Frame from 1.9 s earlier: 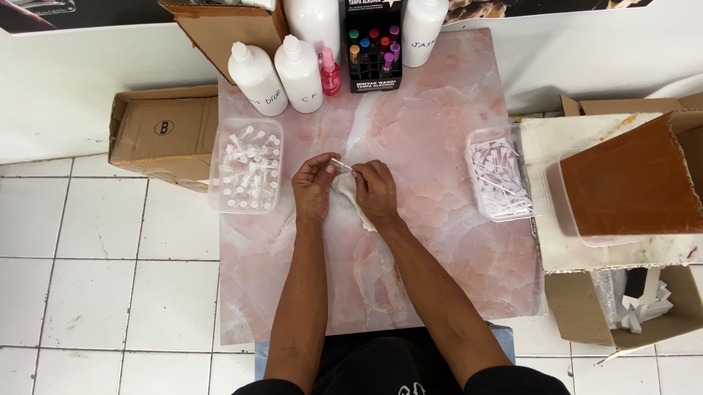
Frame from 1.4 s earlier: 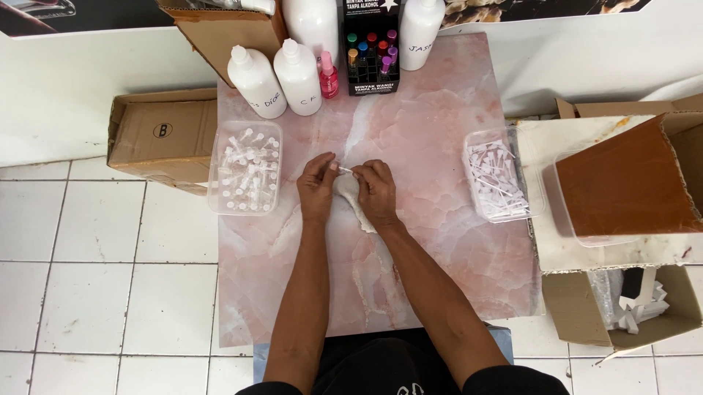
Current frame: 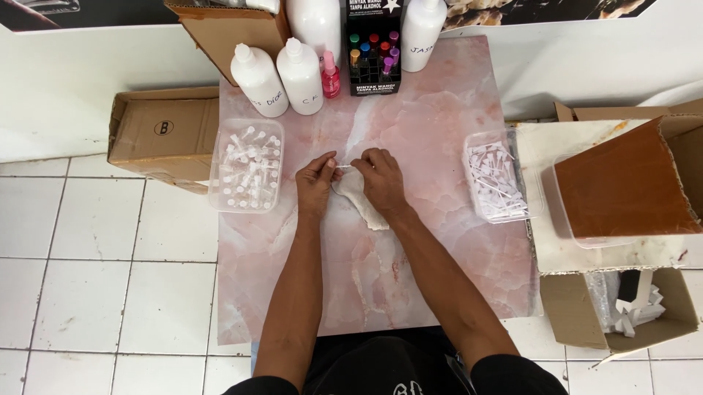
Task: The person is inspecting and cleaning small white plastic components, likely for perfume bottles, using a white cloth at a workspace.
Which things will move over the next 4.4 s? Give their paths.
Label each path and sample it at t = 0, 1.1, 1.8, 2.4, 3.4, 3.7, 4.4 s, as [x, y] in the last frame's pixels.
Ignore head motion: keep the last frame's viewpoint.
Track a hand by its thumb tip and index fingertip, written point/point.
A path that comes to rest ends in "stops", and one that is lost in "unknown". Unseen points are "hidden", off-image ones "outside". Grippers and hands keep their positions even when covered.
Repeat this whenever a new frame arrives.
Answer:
white cotton swab: [345, 166] [344, 173] [340, 168] [345, 166] [346, 166] [352, 157] [403, 138]
left hand: [334, 160]/[335, 152] [342, 161]/[334, 154] [336, 162]/[333, 151] [336, 162]/[327, 155] [329, 155]/[325, 156] [315, 154]/[322, 149] [328, 156]/[324, 150]
right hand: [361, 160]/[354, 164] [346, 175]/[343, 175] [347, 174]/[344, 173] [355, 170]/[351, 170] [356, 171]/[354, 172] [362, 165]/[359, 164] [378, 172]/[385, 169]

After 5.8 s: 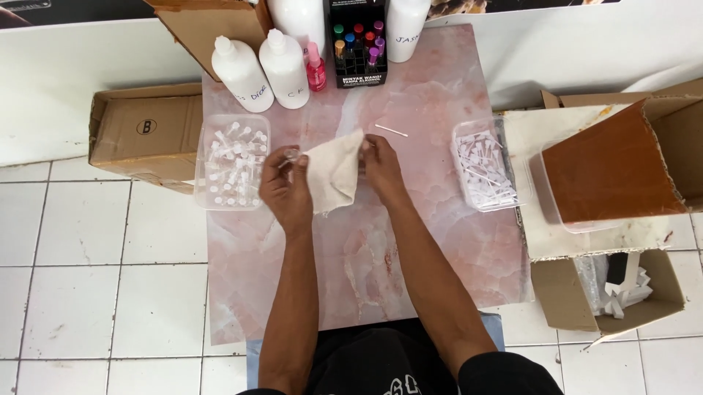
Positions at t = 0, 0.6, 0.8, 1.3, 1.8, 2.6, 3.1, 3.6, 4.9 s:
small clear vial: [289, 162] [326, 176] [323, 177] [322, 177] hidden hidden hidden hidden [414, 165]
left hand: [307, 155]/[293, 150] [336, 171]/[324, 164] [333, 175]/[323, 164] [334, 187]/[312, 162] [357, 177]/[357, 171] [475, 172]/[478, 172] [477, 168]/[482, 166] [484, 167]/[493, 158] [412, 162]/[411, 161]
right hand: [362, 142]/[361, 137] [342, 184]/[348, 181] [350, 177]/[360, 186] [355, 176]/[360, 178] [373, 170]/[374, 170] [489, 160]/[487, 166] [494, 164]/[489, 163] [493, 161]/[491, 160] [418, 159]/[424, 148]

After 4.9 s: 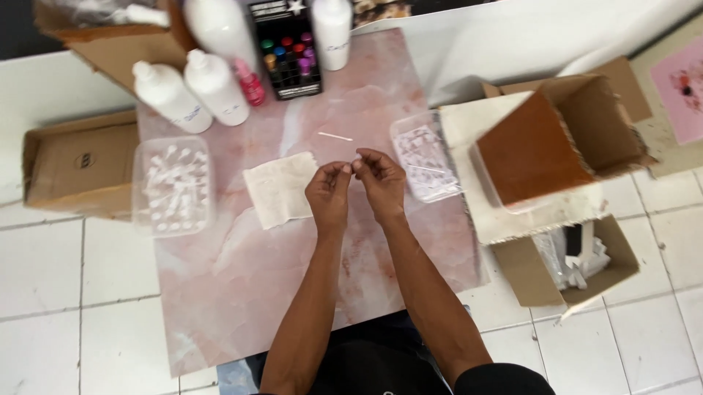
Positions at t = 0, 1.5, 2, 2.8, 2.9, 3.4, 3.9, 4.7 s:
small clear vial: [349, 168] [267, 187] [270, 185] hidden hidden hidden hidden hidden
left hand: [347, 165]/[346, 164] [274, 189]/[269, 179] [274, 186]/[270, 176] [266, 182]/[263, 174] [267, 181]/[263, 174] [268, 177]/[265, 175] [276, 173]/[272, 172] [281, 173]/[279, 173]
right hand: [355, 162]/[359, 150] [267, 178]/[258, 179] [272, 183]/[263, 181] [272, 182]/[264, 177] [272, 182]/[264, 176] [272, 184]/[269, 163] [274, 184]/[268, 174] [274, 183]/[271, 182]

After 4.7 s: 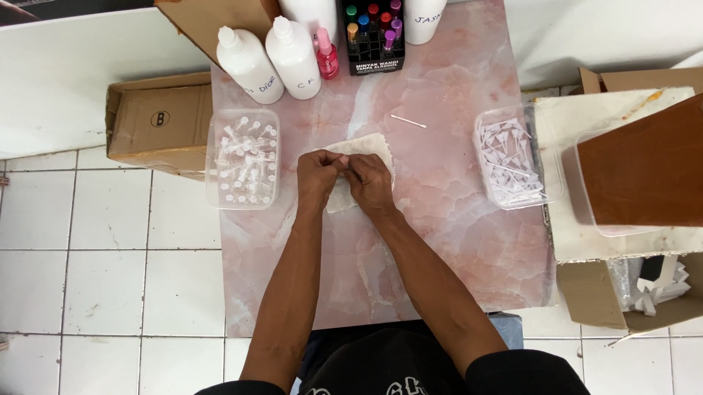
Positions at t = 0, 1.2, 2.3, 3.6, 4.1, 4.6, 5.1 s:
small clear vial: hidden [350, 171] [332, 172] [337, 177] stops
left hand: [351, 156]/[348, 156] [338, 163]/[346, 165] [322, 169]/[325, 164] [337, 178]/[331, 169] [333, 172]/[334, 176] [329, 173]/[333, 176] [324, 173]/[331, 174]
right hand: [343, 166]/[341, 165] [357, 168]/[352, 160] [339, 171]/[333, 160] [342, 181]/[341, 168] [342, 175]/[335, 171] stops

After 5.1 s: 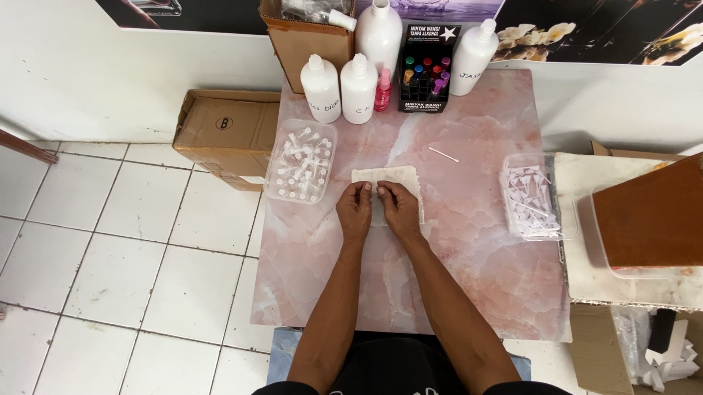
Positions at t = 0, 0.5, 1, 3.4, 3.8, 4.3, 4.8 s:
small clear vial: [375, 188] [373, 188] [352, 179] hidden hidden hidden hidden
left hand: [366, 183]/[371, 185] [366, 183]/[370, 184] [349, 184]/[348, 174] [544, 356]/[524, 354] outside [673, 184]/[663, 172] [679, 185]/[665, 178]
right hand: [381, 186]/[376, 182] [380, 186]/[376, 181] [360, 178]/[357, 170] [595, 301]/[594, 293] outside [645, 204]/[641, 205] [621, 197]/[619, 203]

